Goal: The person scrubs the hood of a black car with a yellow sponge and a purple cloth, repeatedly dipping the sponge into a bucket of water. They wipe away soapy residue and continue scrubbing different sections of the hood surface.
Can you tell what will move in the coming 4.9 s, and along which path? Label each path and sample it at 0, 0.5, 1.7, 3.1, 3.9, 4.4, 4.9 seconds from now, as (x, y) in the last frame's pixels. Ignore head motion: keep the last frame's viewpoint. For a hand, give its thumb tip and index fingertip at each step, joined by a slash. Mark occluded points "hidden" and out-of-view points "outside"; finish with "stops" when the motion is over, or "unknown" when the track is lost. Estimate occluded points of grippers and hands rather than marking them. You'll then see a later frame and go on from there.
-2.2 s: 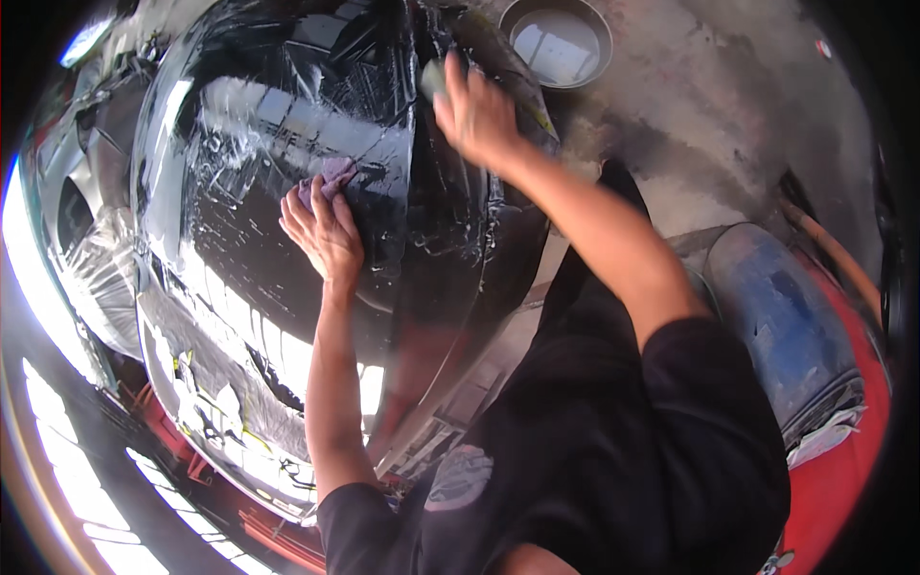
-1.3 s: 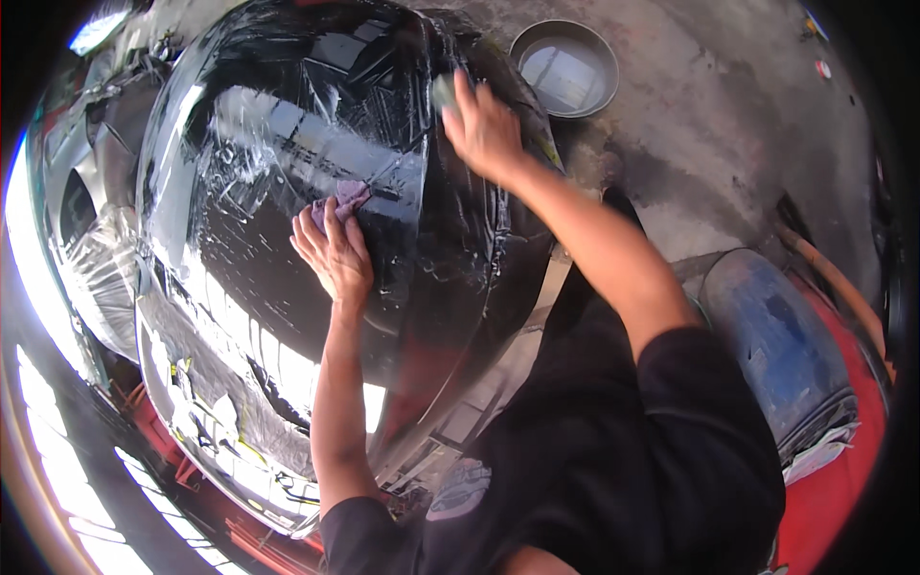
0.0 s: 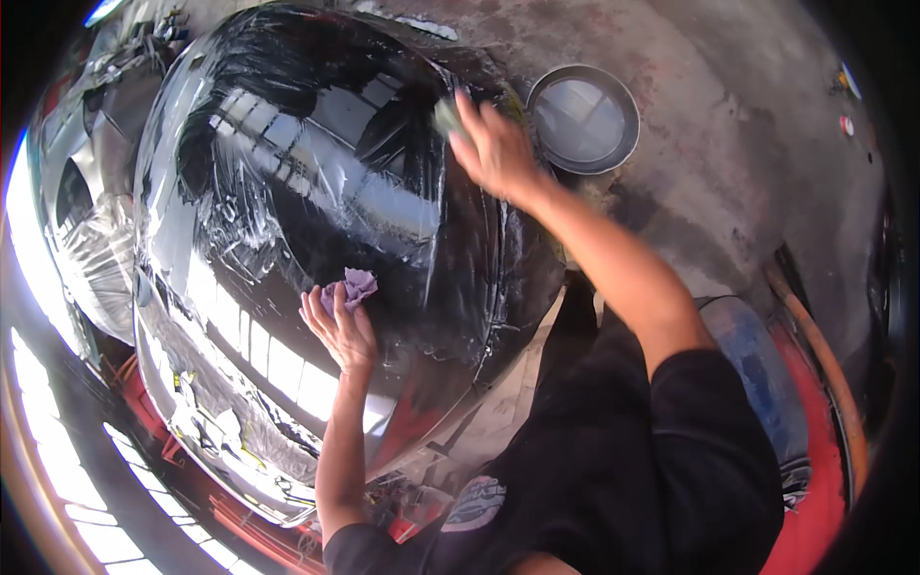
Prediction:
yellow-green sponge block: (448, 118) (445, 57) (460, 101) (457, 102) (444, 80) (457, 161) (525, 107)
right hand: (456, 139)/(464, 93) (443, 85)/(452, 49) (457, 131)/(475, 94) (460, 124)/(473, 85) (453, 103)/(457, 64) (458, 173)/(465, 120) (530, 116)/(534, 93)

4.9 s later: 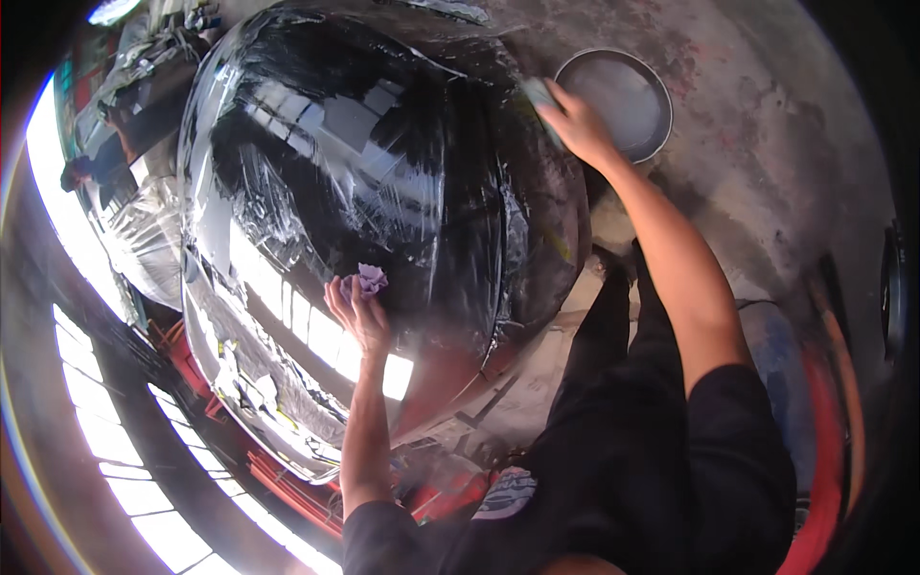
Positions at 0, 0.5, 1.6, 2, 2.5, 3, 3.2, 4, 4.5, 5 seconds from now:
yellow-green sponge block: (540, 99) (749, 284) (678, 213) (407, 143) (388, 106) (391, 120) (424, 308) (388, 180) (374, 212) (389, 244)
purple cloth: (367, 280) hidden (396, 326) (375, 320) (386, 330) (386, 330) (386, 337) stops
left hand: (376, 291)/(361, 269) (454, 89)/(460, 66) (396, 347)/(386, 330) (380, 338)/(366, 323) (398, 348)/(377, 336) (400, 347)/(379, 335) (401, 353)/(380, 342) stops
right hand: (544, 109)/(551, 82) (745, 288)/(752, 280) (668, 217)/(686, 188) (414, 170)/(406, 129) (390, 140)/(389, 101) (395, 151)/(392, 110) (431, 306)/(409, 281) (398, 203)/(395, 164) (389, 227)/(376, 192) (400, 258)/(385, 226)

